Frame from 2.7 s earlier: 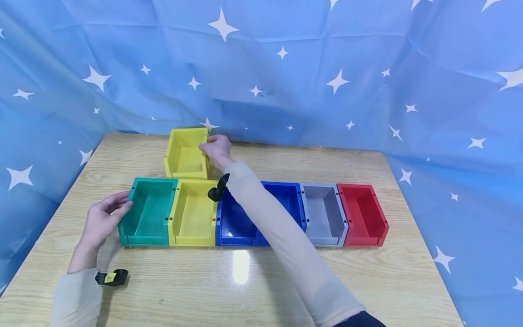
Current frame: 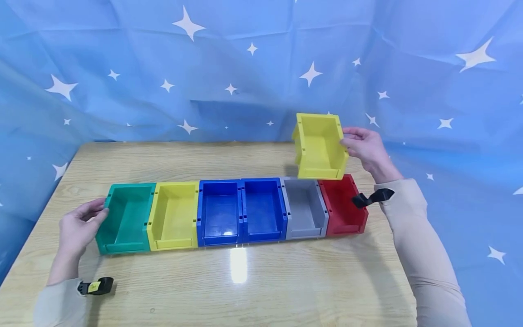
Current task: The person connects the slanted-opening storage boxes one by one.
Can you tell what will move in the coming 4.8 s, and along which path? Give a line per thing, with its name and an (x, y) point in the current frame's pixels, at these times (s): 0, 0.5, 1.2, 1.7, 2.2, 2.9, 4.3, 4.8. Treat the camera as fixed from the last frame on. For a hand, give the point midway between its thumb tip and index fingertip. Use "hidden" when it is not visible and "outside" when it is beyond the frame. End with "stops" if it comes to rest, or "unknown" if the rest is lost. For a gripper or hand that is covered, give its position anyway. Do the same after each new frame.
yellow storage box: (320, 146) (352, 163) (386, 187) (389, 193) (385, 194) stops
right hand: (347, 137) (379, 153) (411, 176) (413, 183) (409, 183) (408, 185) (405, 184) (405, 172)

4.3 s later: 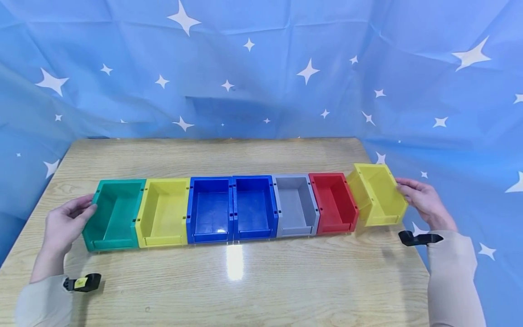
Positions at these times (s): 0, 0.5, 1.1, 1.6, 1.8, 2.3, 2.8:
right hand: (400, 182) (400, 170) (355, 166) (344, 173) (342, 175) stops

